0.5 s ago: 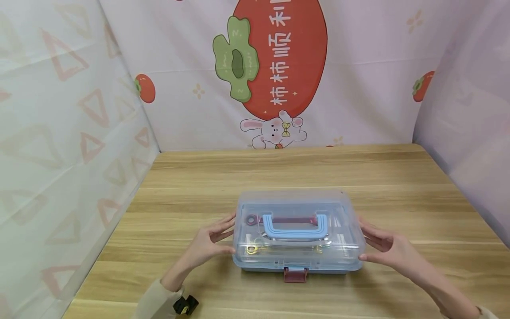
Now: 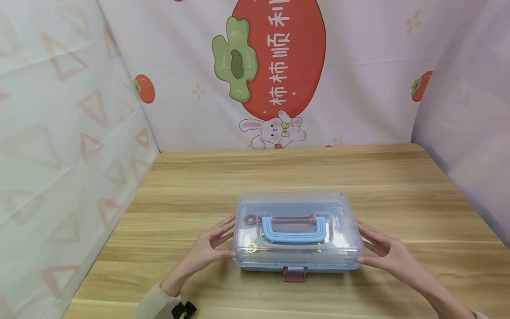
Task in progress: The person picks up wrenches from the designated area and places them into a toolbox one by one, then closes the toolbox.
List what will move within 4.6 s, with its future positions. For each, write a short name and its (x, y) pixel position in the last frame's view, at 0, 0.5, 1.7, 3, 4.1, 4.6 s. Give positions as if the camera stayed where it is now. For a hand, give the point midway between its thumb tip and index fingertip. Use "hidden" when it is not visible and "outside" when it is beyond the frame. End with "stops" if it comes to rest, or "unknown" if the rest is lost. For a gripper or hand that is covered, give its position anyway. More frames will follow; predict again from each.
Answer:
right hand: (359, 243) (345, 245) (298, 268) (303, 278) (301, 270) (300, 271)

